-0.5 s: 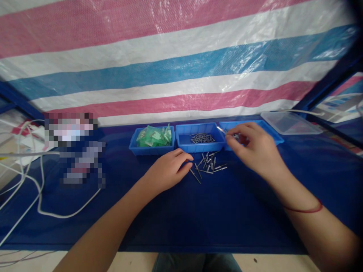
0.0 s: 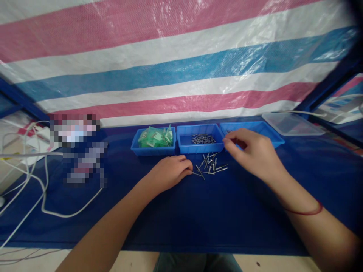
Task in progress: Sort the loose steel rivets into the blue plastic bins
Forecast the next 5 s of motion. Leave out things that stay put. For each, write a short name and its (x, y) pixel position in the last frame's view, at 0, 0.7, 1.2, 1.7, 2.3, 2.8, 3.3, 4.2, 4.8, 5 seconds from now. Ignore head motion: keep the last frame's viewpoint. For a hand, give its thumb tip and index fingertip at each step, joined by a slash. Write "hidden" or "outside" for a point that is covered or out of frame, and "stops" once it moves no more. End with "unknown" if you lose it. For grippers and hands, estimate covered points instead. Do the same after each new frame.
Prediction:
steel rivet: (196, 174) (200, 159) (196, 156) (230, 132) hidden hidden hidden hidden hidden hidden
steel rivet: (200, 172) (200, 172) (200, 172) (200, 172) (203, 176) (202, 174) (198, 155) (197, 155) (228, 129) hidden
left hand: (193, 171)/(192, 173) (201, 164)/(201, 164) (198, 160)/(197, 158) (199, 167)/(203, 162) (199, 170)/(198, 170) (198, 170)/(197, 171) (194, 157)/(194, 160) (198, 158)/(198, 158) (205, 171)/(207, 171) (208, 176)/(205, 173)
right hand: (228, 142)/(225, 144) (204, 157)/(202, 160) (205, 159)/(202, 160) (234, 138)/(235, 141) (220, 148)/(219, 151) (214, 158)/(214, 164) (203, 156)/(203, 158) (206, 158)/(202, 156) (233, 136)/(232, 136) (245, 132)/(250, 132)

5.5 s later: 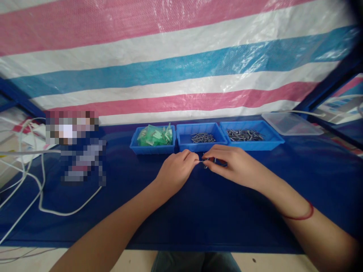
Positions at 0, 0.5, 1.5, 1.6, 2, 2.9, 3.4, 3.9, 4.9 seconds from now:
steel rivet: hidden hidden hidden hidden (191, 155) (201, 159) (199, 153) (199, 152) (217, 138)
left hand: (199, 163)/(197, 164) (200, 159)/(198, 158) (199, 159)/(199, 160) (200, 160)/(200, 161) (190, 160)/(187, 156) (196, 160)/(195, 161) (197, 155)/(196, 155) (198, 155)/(198, 155) (202, 161)/(201, 154)
right hand: (208, 165)/(205, 165) (203, 164)/(199, 165) (206, 157)/(207, 159) (207, 157)/(208, 159) (244, 126)/(243, 129) (203, 162)/(198, 163) (204, 157)/(199, 157) (205, 157)/(200, 155) (221, 141)/(220, 140)

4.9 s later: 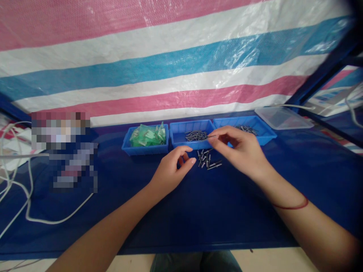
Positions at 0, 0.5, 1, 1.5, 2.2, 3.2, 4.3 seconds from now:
steel rivet: hidden hidden (195, 156) (192, 155) (193, 154) (215, 133) hidden
steel rivet: hidden hidden hidden hidden hidden (199, 156) (193, 148)
left hand: (194, 161)/(194, 154) (202, 167)/(198, 165) (191, 158)/(190, 160) (188, 155)/(189, 158) (190, 156)/(190, 157) (194, 162)/(194, 154) (188, 152)/(188, 153)
right hand: (212, 139)/(211, 139) (238, 122)/(237, 118) (202, 160)/(197, 159) (198, 160)/(195, 160) (198, 158)/(194, 159) (217, 135)/(217, 135) (199, 148)/(199, 147)

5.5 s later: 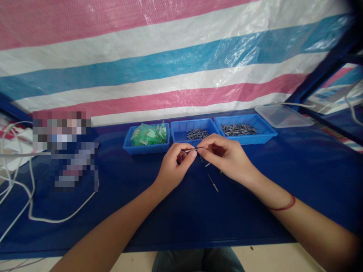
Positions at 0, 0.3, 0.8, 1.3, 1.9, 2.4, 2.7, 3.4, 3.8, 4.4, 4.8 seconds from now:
steel rivet: (193, 150) (194, 150) (226, 120) hidden hidden hidden hidden hidden hidden hidden hidden
steel rivet: (213, 183) (213, 183) (213, 183) (214, 177) (198, 153) (197, 152) (197, 150) (203, 149) hidden hidden hidden
steel rivet: hidden hidden (210, 162) (210, 162) hidden hidden hidden hidden hidden (204, 166) (196, 150)
left hand: (195, 154)/(194, 150) (194, 154)/(193, 150) (199, 162)/(201, 157) (211, 177)/(210, 176) (196, 157)/(195, 149) (195, 153)/(193, 153) (195, 154)/(194, 153) (197, 157)/(196, 155) (207, 170)/(213, 163) (201, 168)/(203, 162) (193, 155)/(196, 152)
right hand: (199, 151)/(199, 150) (199, 153)/(198, 155) (230, 128)/(229, 127) (218, 138)/(215, 136) (202, 158)/(200, 159) (200, 157)/(197, 158) (202, 155)/(199, 156) (203, 152)/(203, 153) (242, 117)/(241, 118) (218, 138)/(214, 141) (200, 153)/(201, 154)

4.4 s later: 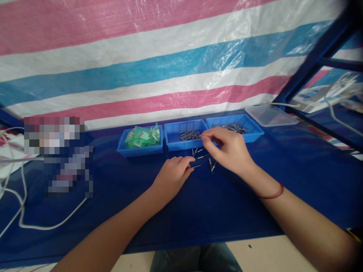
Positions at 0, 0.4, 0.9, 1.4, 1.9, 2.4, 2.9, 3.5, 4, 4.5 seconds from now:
steel rivet: (195, 166) (186, 151) (187, 155) (184, 155) (218, 123) hidden hidden hidden hidden hidden
steel rivet: (210, 163) (210, 163) (210, 163) (210, 163) (210, 163) (203, 164) (195, 164) (189, 156) (188, 154) (190, 151)
left hand: (192, 168)/(194, 162) (183, 156)/(187, 153) (188, 160)/(189, 158) (186, 158)/(185, 156) (196, 169)/(198, 164) (209, 186)/(213, 174) (189, 169)/(196, 168) (186, 159)/(186, 156) (185, 157)/(186, 155) (184, 156)/(186, 154)
right hand: (206, 139)/(203, 142) (189, 154)/(190, 155) (190, 155)/(190, 156) (190, 159)/(191, 161) (223, 130)/(223, 130) (209, 139)/(208, 141) (203, 161)/(199, 162) (193, 158)/(193, 160) (190, 159)/(188, 159) (193, 154)/(193, 153)

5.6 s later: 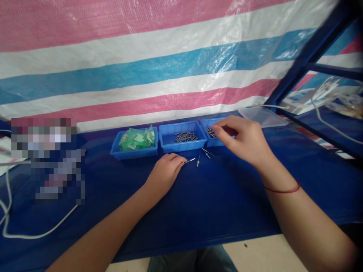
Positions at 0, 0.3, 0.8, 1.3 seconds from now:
steel rivet: (190, 160) (185, 157) (182, 153) (182, 154)
left hand: (184, 163)/(188, 163) (182, 162)/(187, 156) (179, 158)/(179, 156) (179, 157)/(180, 156)
right hand: (215, 129)/(213, 134) (190, 159)/(187, 159) (185, 155)/(185, 158) (184, 157)/(183, 160)

